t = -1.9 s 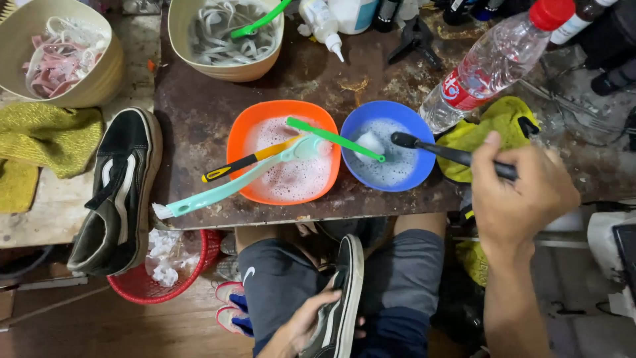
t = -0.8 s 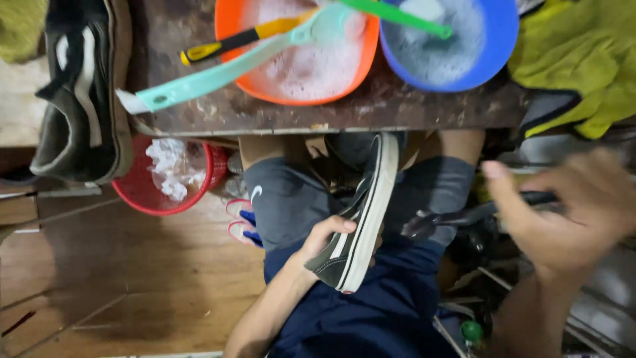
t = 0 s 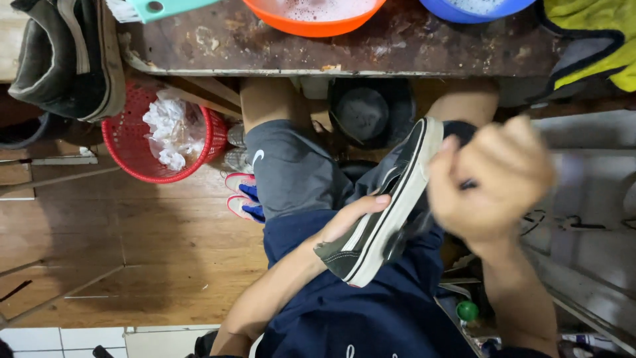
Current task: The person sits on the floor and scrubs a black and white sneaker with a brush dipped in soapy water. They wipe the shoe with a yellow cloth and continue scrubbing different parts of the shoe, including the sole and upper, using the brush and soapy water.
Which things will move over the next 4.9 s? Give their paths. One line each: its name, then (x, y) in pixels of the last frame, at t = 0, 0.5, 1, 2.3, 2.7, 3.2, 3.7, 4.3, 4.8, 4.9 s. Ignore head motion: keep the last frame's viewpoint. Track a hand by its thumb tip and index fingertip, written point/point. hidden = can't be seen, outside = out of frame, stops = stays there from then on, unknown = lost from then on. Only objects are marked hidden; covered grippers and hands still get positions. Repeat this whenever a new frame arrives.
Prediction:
black and white sneaker: (388, 204) (377, 210) (378, 220) (408, 218) (406, 220) (397, 223) (399, 219) stops
black scrub brush: (422, 221) (414, 211) (412, 206) (454, 221) (422, 246) (405, 261) (403, 260) (407, 265) (416, 254) (441, 231)
left hand: (390, 201)/(406, 207) (378, 201)/(406, 214) (381, 202)/(387, 229) (408, 211)/(410, 233) (407, 216)/(412, 215) (410, 207)/(416, 218) (404, 210)/(405, 232) (405, 206)/(431, 219) (405, 213)/(410, 235) (403, 210)/(412, 233)
right hand: (454, 135)/(469, 188) (446, 138)/(450, 172) (449, 149)/(459, 177) (505, 188)/(516, 214) (457, 197)/(459, 227) (434, 217)/(430, 239) (430, 210)/(447, 248) (450, 223)/(457, 263) (452, 206)/(459, 242) (491, 180)/(495, 218)

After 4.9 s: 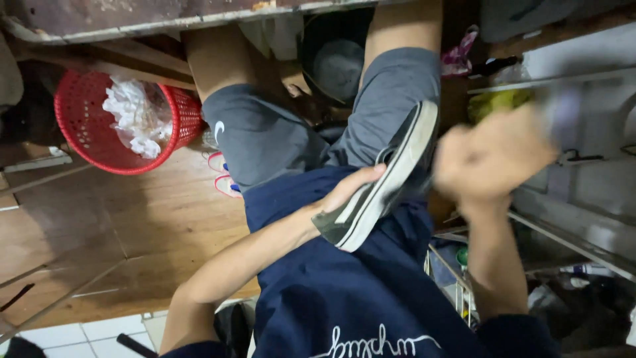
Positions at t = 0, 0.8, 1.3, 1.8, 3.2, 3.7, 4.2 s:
black and white sneaker: (385, 180) (382, 183) (386, 177) (386, 172) (341, 152) (305, 160) (339, 147)
black scrub brush: (422, 187) (392, 220) (391, 213) (399, 202) hidden hidden hidden
left hand: (383, 168)/(396, 192) (388, 173)/(396, 189) (391, 169)/(394, 181) (388, 161)/(408, 178) (333, 128)/(353, 152) (300, 141)/(319, 145) (325, 141)/(344, 144)
right hand: (474, 121)/(480, 165) (425, 156)/(425, 190) (436, 155)/(441, 191) (441, 141)/(444, 183) unknown

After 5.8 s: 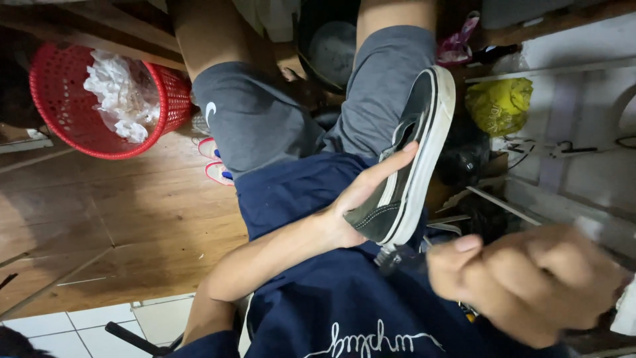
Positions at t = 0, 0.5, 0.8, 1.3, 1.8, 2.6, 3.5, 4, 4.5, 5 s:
black and white sneaker: (410, 159) (415, 160) (425, 157) (417, 153) (425, 155) (421, 156) (415, 154) stops
black scrub brush: (422, 265) (464, 262) (463, 251) (439, 255) (467, 247) (487, 232) (476, 228) (486, 222) (472, 232) (462, 217)
left hand: (415, 147)/(423, 169) (420, 147)/(434, 175) (418, 156)/(442, 173) (413, 149)/(429, 166) (422, 152)/(443, 175) (417, 155)/(433, 175) (413, 151)/(428, 171) (409, 153)/(425, 174) stops
right hand: (520, 233)/(525, 268) (526, 253)/(543, 265) (553, 222)/(571, 252) (523, 240)/(557, 256) (540, 227)/(543, 225) (547, 222)/(559, 244) (544, 193)/(570, 241) (557, 224)/(561, 206) (540, 202)/(530, 208) (526, 165)/(539, 211)

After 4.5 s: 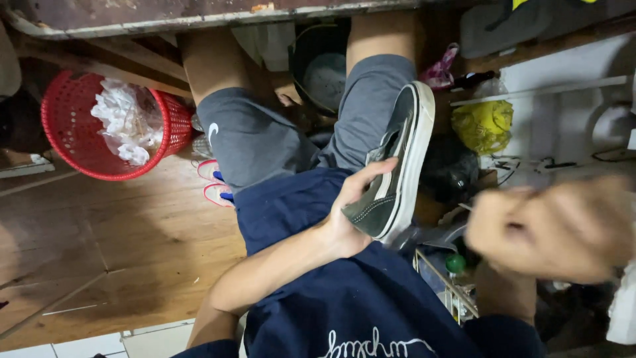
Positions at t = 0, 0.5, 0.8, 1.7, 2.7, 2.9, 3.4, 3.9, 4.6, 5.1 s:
black and white sneaker: (397, 165) (396, 165) (400, 168) (398, 166) (388, 159) (386, 156) (383, 158) (384, 159) (386, 156) (392, 156)
black scrub brush: (452, 234) (442, 218) (452, 218) (448, 206) (430, 178) (402, 202) (393, 222) (404, 202) (422, 176) (425, 196)
left hand: (395, 166)/(409, 185) (393, 166)/(407, 182) (395, 168)/(411, 184) (391, 170)/(406, 186) (385, 164)/(385, 177) (380, 163)/(382, 175) (375, 166)/(389, 173) (375, 169)/(388, 175) (378, 168)/(390, 175) (385, 164)/(397, 175)
right hand: (508, 204)/(501, 209) (492, 171)/(505, 209) (510, 152)/(514, 198) (498, 168)/(504, 211) (461, 133)/(468, 173) (446, 149)/(442, 186) (448, 159)/(449, 197) (452, 137)/(457, 174) (461, 132)/(471, 163) (475, 148)/(479, 187)

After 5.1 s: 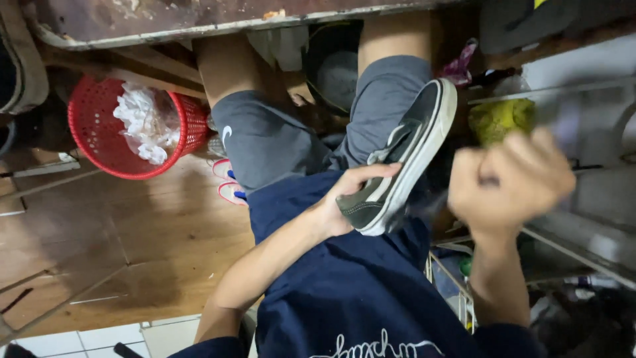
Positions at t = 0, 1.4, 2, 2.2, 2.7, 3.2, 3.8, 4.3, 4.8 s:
black and white sneaker: (403, 161) (423, 161) (414, 162) (415, 165) (422, 164) (424, 164) (416, 164) (415, 161) (387, 161)
black scrub brush: (435, 205) (426, 254) (464, 199) (449, 211) (449, 246) (472, 216) (435, 220) (429, 229) (411, 204)
left hand: (396, 170)/(408, 181) (419, 170)/(428, 171) (407, 172)/(420, 180) (407, 174)/(419, 180) (417, 171)/(429, 174) (420, 173)/(431, 175) (411, 175)/(420, 185) (409, 175)/(415, 182) (375, 168)/(393, 180)
right hand: (489, 157)/(493, 198) (510, 217)/(507, 261) (506, 158)/(505, 203) (498, 159)/(498, 197) (524, 207)/(522, 253) (520, 174)/(519, 217) (489, 154)/(491, 192) (493, 173)/(495, 216) (467, 155)/(468, 189)

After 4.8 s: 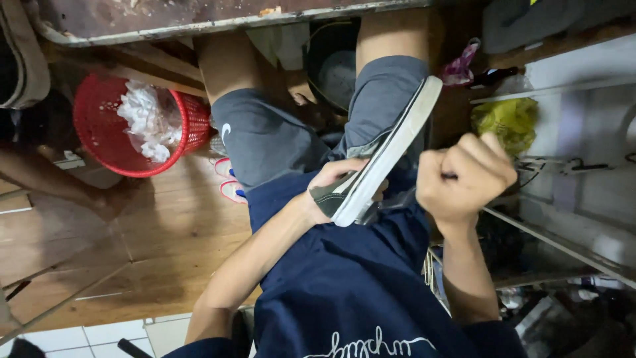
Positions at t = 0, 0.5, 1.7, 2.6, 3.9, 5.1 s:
black and white sneaker: (381, 157) (390, 147) (389, 159) (384, 160) (413, 166) (382, 151)
black scrub brush: (402, 200) (422, 176) (438, 164) (402, 212) (448, 243) (407, 150)
left hand: (370, 165)/(387, 177) (376, 161)/(390, 174) (377, 172)/(390, 178) (378, 164)/(391, 183) (408, 166)/(423, 176) (373, 159)/(385, 170)
right hand: (459, 150)/(459, 184) (463, 132)/(464, 168) (483, 121)/(491, 156) (457, 132)/(462, 175) (522, 192)/(525, 240) (457, 96)/(463, 127)

